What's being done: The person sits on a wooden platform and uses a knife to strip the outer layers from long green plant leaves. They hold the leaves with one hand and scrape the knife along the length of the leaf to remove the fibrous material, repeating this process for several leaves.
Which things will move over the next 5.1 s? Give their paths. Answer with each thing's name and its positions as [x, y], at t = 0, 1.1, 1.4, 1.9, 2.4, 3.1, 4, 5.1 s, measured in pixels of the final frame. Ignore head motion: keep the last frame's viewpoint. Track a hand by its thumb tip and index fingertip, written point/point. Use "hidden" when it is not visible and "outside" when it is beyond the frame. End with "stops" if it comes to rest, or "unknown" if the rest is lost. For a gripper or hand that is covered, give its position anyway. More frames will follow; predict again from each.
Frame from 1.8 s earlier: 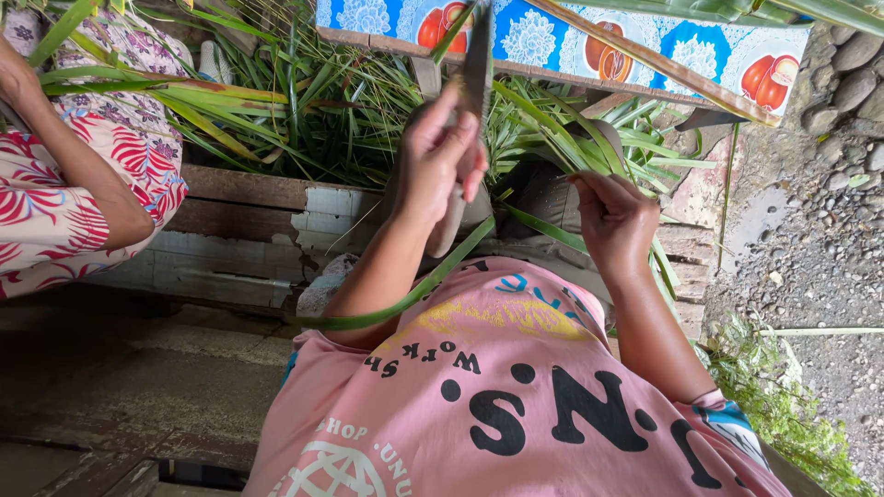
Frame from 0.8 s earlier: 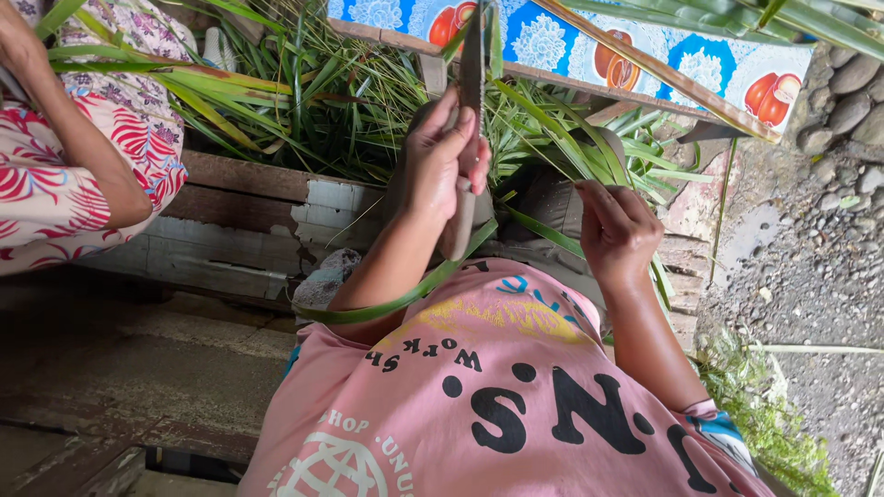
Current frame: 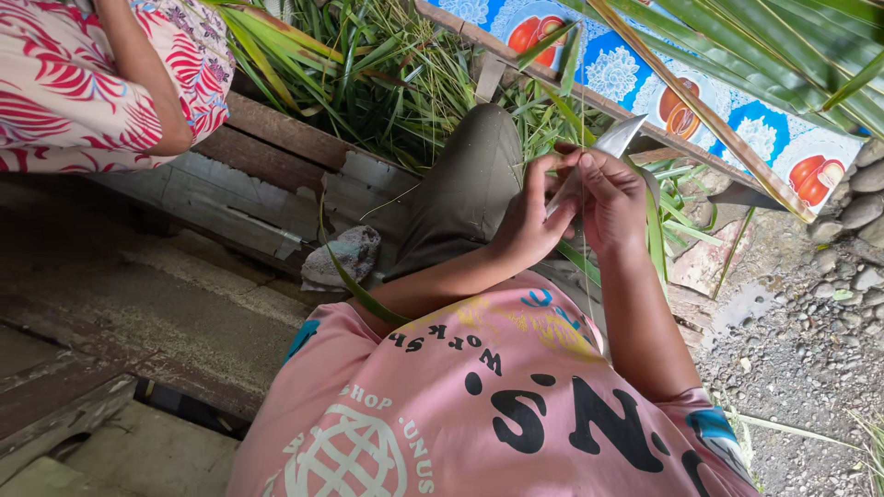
knife with serrated back: [577, 179] [711, 195] [704, 198] [596, 183] [556, 171] [567, 154] [593, 187] [592, 250]
thin pale leaf midrib: [584, 242] [460, 172] hidden hidden hidden hidden hidden hidden
long brown-green palm leaf: [691, 102] [691, 102] [691, 102] [691, 102] [693, 116] [709, 137] [607, 110] [641, 138]
long green leaf strip: [366, 298] [388, 171] [382, 98] [481, 97] stops
left hand: [572, 202]/[568, 165] [417, 95]/[432, 90] [402, 66]/[413, 74] [585, 208]/[582, 200] [561, 180]/[558, 185] [563, 170]/[569, 175] [594, 200]/[596, 149] [579, 258]/[612, 223]
right hand: [586, 156]/[571, 163] [724, 189]/[757, 149] [718, 192]/[751, 156] [615, 160]/[625, 134] [711, 135]/[721, 137] [691, 187]/[680, 176] [609, 224]/[603, 227] [606, 253]/[609, 247]

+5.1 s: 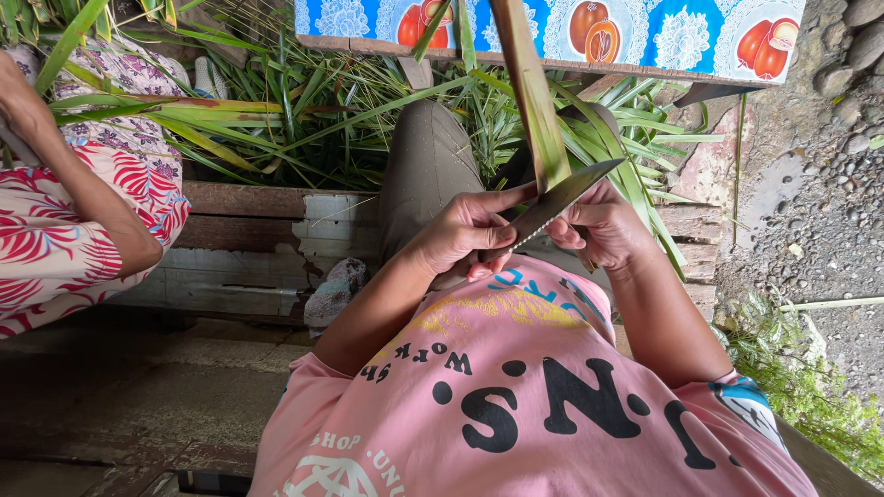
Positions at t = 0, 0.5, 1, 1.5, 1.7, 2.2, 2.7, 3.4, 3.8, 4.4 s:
knife with serrated back: [528, 224] [528, 218] [528, 226] [538, 201] [507, 153] [529, 185] [524, 147] [501, 131] [532, 155] [544, 153]
long brown-green palm leaf: [532, 97] [540, 95] [526, 97] [528, 93] [508, 91] [488, 87] [503, 79] [494, 92] [511, 88] [520, 96]
left hand: [516, 236]/[539, 190] [517, 227]/[540, 178] [513, 238]/[536, 193] [522, 208]/[535, 163] [499, 176]/[504, 128] [520, 200]/[526, 150] [523, 167]/[514, 119] [506, 145]/[492, 104] [536, 162]/[523, 120] [542, 161]/[532, 119]
right hand: [557, 216]/[555, 209] [561, 198]/[557, 212] [558, 215]/[556, 218] [552, 210]/[548, 220] [549, 214]/[543, 232] [546, 196]/[550, 216] [556, 175]/[553, 181] [571, 187]/[569, 202] [559, 159]/[563, 176] [567, 154]/[569, 173]

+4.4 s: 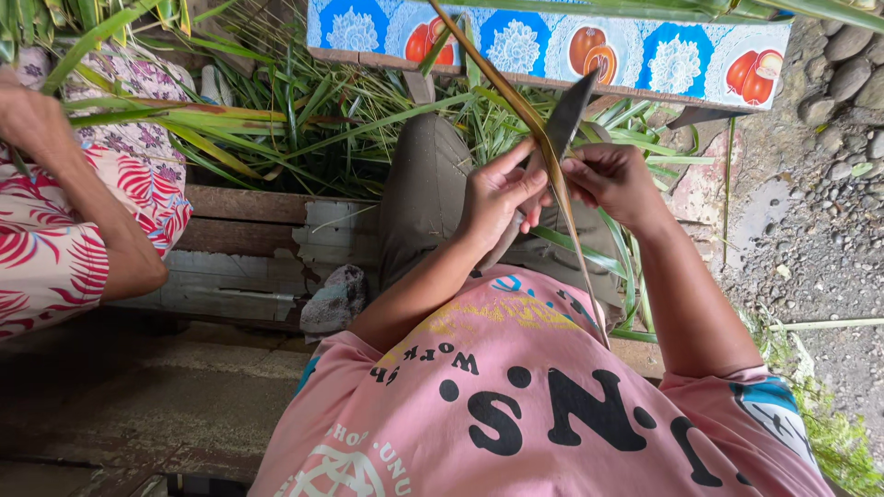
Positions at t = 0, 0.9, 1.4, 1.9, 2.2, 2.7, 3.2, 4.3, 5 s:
knife with serrated back: [541, 163] [518, 145] [464, 115] [538, 168] [493, 125] [500, 150] [469, 116] [543, 215] [539, 196]
long brown-green palm leaf: [519, 108] [543, 147] [542, 130] [571, 170] [550, 124] [489, 107] [500, 116] [482, 109] [468, 116]
left hand: [540, 171]/[530, 130] [524, 163]/[514, 118] [473, 128]/[455, 84] [538, 175]/[535, 117] [496, 131]/[488, 86] [506, 158]/[495, 109] [479, 139]/[465, 87] [546, 223]/[553, 165] [544, 200]/[552, 160]
right hand: [564, 165]/[565, 183] [575, 185]/[567, 182] [602, 162]/[595, 161] [592, 131]/[583, 127] [581, 151]/[571, 158] [568, 166]/[561, 174] [590, 201]/[581, 214] [578, 196]/[574, 201] [565, 183]/[566, 201]

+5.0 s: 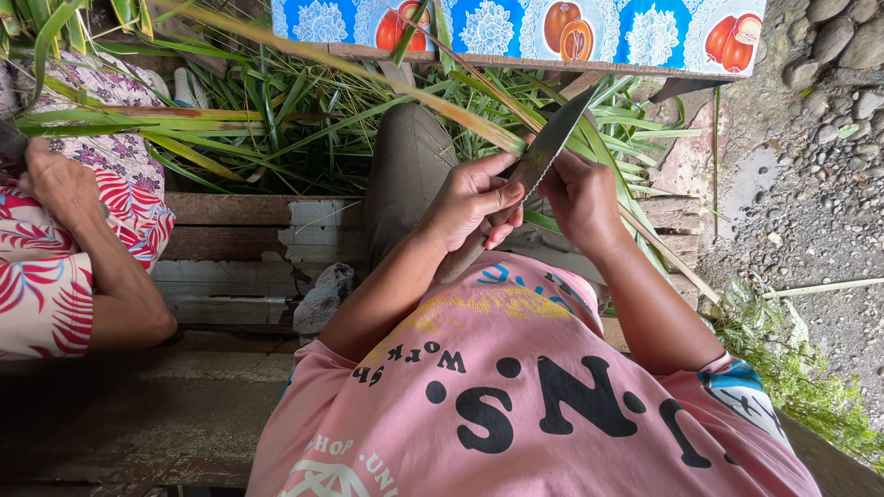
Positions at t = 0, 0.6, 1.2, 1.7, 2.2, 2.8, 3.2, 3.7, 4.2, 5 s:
knife with serrated back: [519, 184] [517, 189] [526, 182] [495, 149] [518, 164] [501, 154] [500, 152] [512, 154] [507, 144] [495, 138]
long brown-green palm leaf: [442, 106] [442, 92] [436, 106] [449, 101] [477, 107] [471, 120] [477, 120] [492, 125] [504, 122] [493, 108]
left hand: [524, 188]/[530, 147] [517, 194]/[526, 152] [525, 191]/[535, 146] [494, 162]/[502, 143] [519, 175]/[527, 157] [501, 162]/[505, 160] [499, 160]/[503, 163] [509, 163]/[517, 159] [509, 151]/[512, 119] [500, 144]/[495, 104]
right hand: [545, 169]/[548, 187] [550, 173]/[545, 187] [562, 159]/[550, 163] [545, 175]/[539, 172] [534, 164]/[530, 160] [539, 188]/[544, 213] [533, 191]/[532, 196] [539, 176]/[537, 185] [544, 163]/[540, 171] [544, 149]/[539, 150]

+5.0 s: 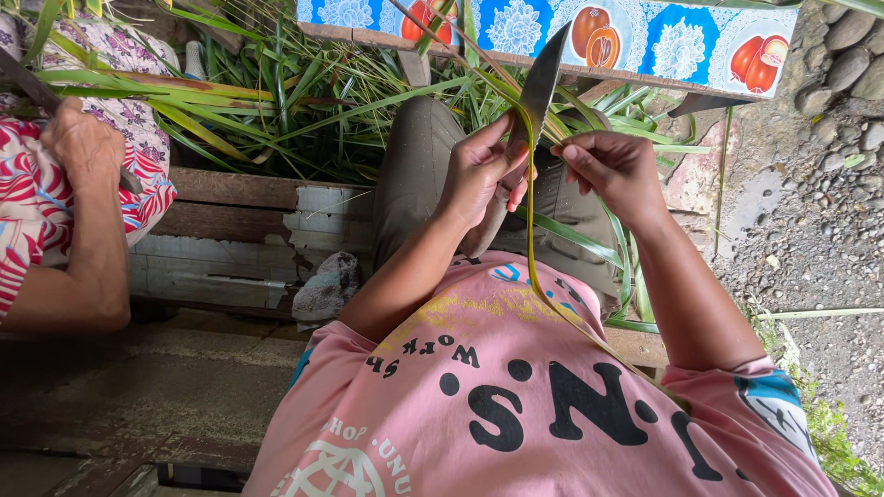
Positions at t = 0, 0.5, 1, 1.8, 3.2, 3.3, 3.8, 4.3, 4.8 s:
knife with serrated back: [519, 138] [477, 110] [490, 126] [470, 109] [475, 107] [429, 95] [454, 94] [485, 111] [499, 126]
long brown-green palm leaf: [519, 108] [513, 119] [492, 101] [561, 103] [543, 120] [534, 122] [516, 118] [500, 120] [479, 93]
left hand: [524, 145]/[523, 104] [485, 123]/[481, 79] [493, 136]/[484, 86] [473, 127]/[459, 75] [481, 120]/[468, 66] [446, 110]/[421, 56] [465, 117]/[446, 56] [491, 135]/[479, 80] [504, 145]/[484, 86]
right hand: [567, 154]/[562, 153] [580, 157]/[573, 155] [519, 118]/[517, 120] [596, 138]/[592, 138] [580, 150]/[576, 153] [593, 157]/[588, 163] [601, 176]/[594, 181] [576, 190]/[570, 192] [548, 192]/[561, 163]

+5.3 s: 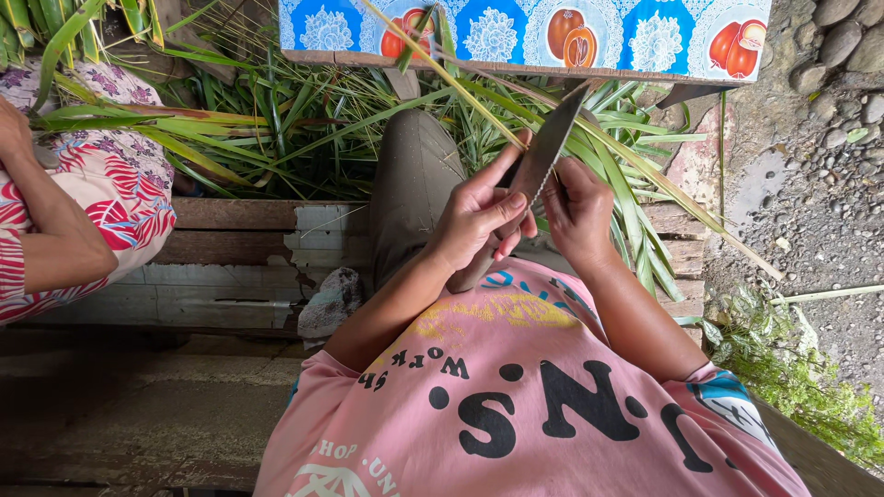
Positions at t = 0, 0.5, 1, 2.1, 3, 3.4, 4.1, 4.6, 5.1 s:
knife with serrated back: [525, 186] [526, 209] [498, 209] [485, 210] [482, 145] [435, 109] [503, 149] [465, 123] [495, 157]
long brown-green palm leaf: [470, 97] [481, 110] [550, 98] [565, 97] [507, 155] [510, 176] [515, 138] [519, 170] [713, 163]
left hand: [525, 198]/[520, 134] [521, 221]/[535, 167] [493, 226]/[505, 175] [481, 219]/[495, 174] [486, 160]/[482, 107] [442, 124]/[420, 67] [508, 167]/[493, 115] [475, 145]/[448, 90] [509, 186]/[498, 132]
right hand: [545, 174]/[544, 183] [552, 185]/[556, 208] [579, 179]/[567, 192] [584, 170]/[575, 184] [552, 225]/[549, 245] [591, 258]/[588, 275] [526, 153]/[530, 168] [557, 206]/[559, 208] [880, 47]/[830, 74]

